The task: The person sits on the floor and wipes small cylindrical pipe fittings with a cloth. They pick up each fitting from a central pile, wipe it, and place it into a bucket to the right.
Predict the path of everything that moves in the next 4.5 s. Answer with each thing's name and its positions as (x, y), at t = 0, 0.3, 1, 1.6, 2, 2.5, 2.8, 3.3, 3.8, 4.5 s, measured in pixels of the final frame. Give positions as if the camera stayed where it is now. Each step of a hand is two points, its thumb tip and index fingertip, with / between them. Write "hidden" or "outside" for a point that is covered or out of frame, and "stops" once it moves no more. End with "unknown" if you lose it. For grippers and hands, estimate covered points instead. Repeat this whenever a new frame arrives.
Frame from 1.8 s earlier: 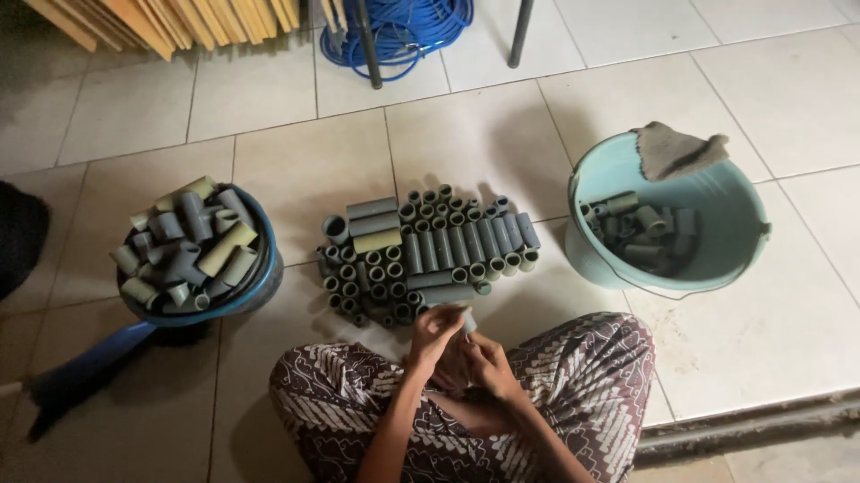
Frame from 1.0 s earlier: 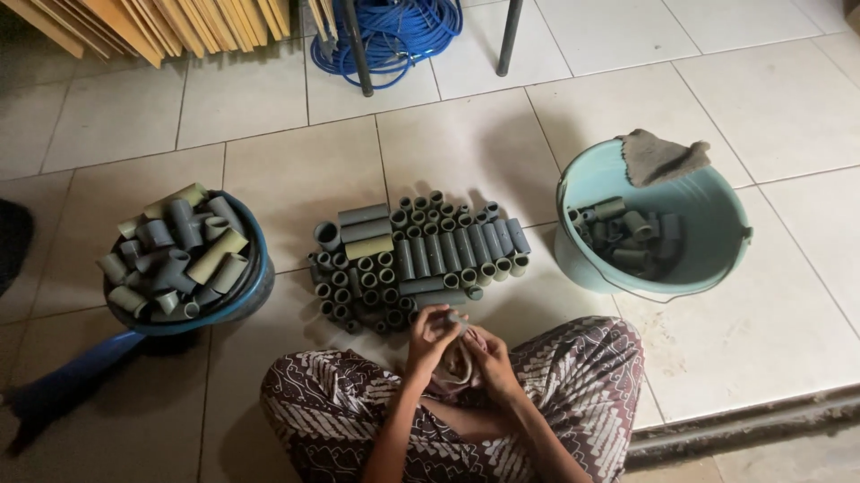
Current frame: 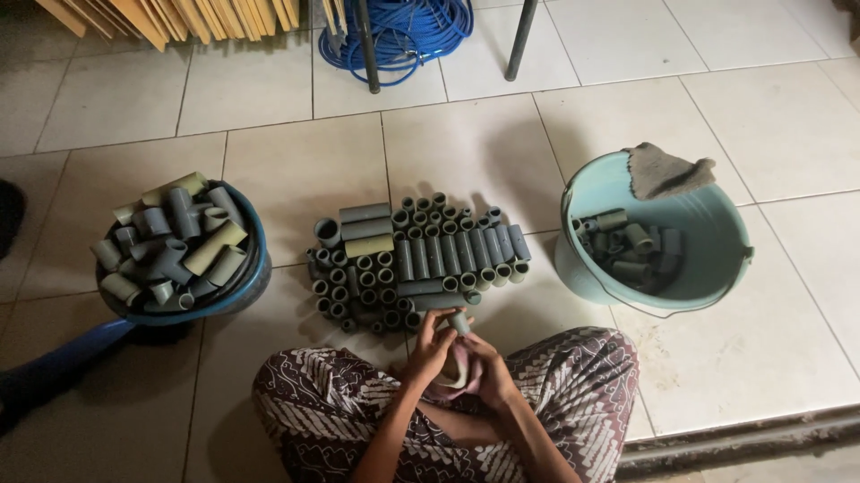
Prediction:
pink and cream cloth: (458, 369) (451, 374) (460, 376) (445, 380) (459, 380) (455, 382) (453, 378) (440, 386) (458, 388) (463, 401)
left hand: (456, 329)/(455, 314) (456, 321)/(452, 312) (466, 324)/(451, 313) (460, 326)/(450, 315) (456, 331)/(452, 315) (459, 338)/(445, 328) (463, 332)/(456, 312) (455, 332)/(444, 324) (452, 333)/(450, 322) (457, 350)/(458, 320)
right hand: (464, 340)/(447, 333) (456, 339)/(445, 346) (464, 335)/(454, 338) (450, 347)/(450, 345) (466, 350)/(459, 346) (461, 349)/(451, 346) (462, 342)/(454, 335) (450, 355)/(447, 337) (467, 352)/(454, 341) (465, 356)/(463, 355)

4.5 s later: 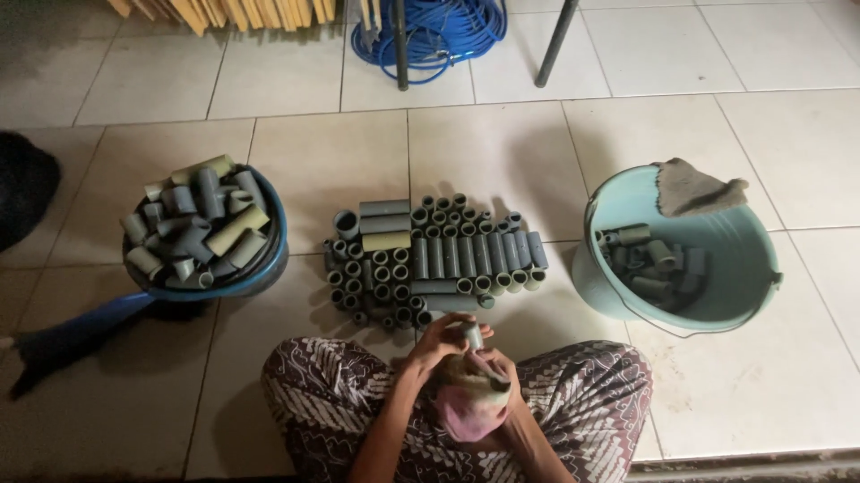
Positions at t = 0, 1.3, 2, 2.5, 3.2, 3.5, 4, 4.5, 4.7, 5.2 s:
small grey pipe fitting: (473, 335) (446, 310) (462, 324) (455, 301) (486, 199) (483, 205) hidden hidden hidden hidden
pink and cream cloth: (472, 401) (463, 373) (465, 382) (467, 378) (472, 378) (473, 372) stops
left hand: (471, 349)/(474, 320) (442, 313)/(440, 303) (468, 334)/(456, 320) (472, 308)/(453, 291) (483, 204)/(495, 194) (483, 208)/(486, 204) (496, 192)/(508, 182) (649, 256)/(661, 249) (640, 242)/(651, 219) (630, 246)/(632, 233)
right hand: (478, 357)/(475, 356) (494, 336)/(476, 324) (480, 332)/(471, 316) (499, 321)/(487, 309) (499, 326)/(482, 314) (497, 324)/(480, 313) (492, 320)/(477, 308) (495, 320)/(481, 309) (492, 333)/(488, 331) (499, 335)/(494, 321)

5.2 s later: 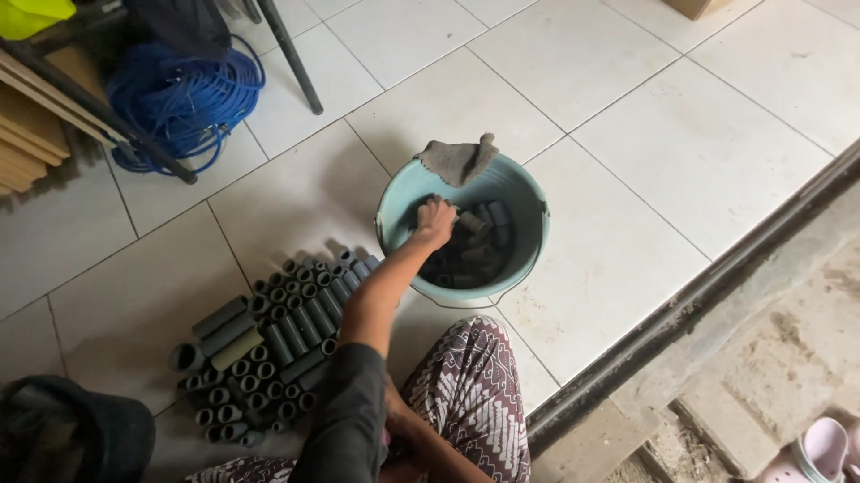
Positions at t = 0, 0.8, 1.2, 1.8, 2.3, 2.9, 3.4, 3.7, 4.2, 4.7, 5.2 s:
pink and cream cloth: (342, 440) (322, 447) (326, 449) (314, 462) (319, 448) (324, 447) (316, 450) stops
left hand: (449, 224)/(447, 210) (323, 404)/(317, 391) (315, 417)/(310, 404) (324, 406)/(319, 398) (318, 401)/(313, 397) (313, 402)/(294, 383) (314, 401)/(300, 394) (324, 401)/(311, 392) (315, 387)/(309, 381) (306, 387)/(306, 381) (325, 396)/(317, 390)
right hand: (368, 378)/(366, 363) (315, 403)/(310, 394) (325, 406)/(320, 409) (306, 410)/(304, 410) (318, 401)/(313, 396) (319, 399)/(318, 395) (309, 410)/(310, 410) (316, 406)/(317, 407) (310, 400)/(313, 402) (297, 412)/(304, 411) (309, 406)/(314, 410)

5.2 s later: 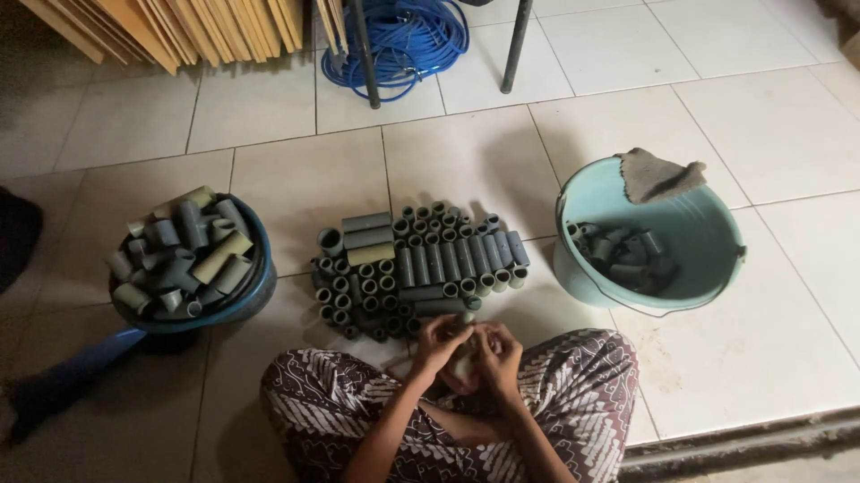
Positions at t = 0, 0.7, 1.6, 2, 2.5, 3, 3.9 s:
pale green pipe fitting: (464, 322) (457, 318) (478, 330) (462, 323) (472, 337) (475, 333) (458, 313)
left hand: (475, 329)/(463, 322) (459, 320)/(450, 318) (476, 337)/(465, 314) (464, 326)/(455, 307) (474, 349)/(470, 322) (480, 351)/(469, 321) (461, 323)/(449, 311)

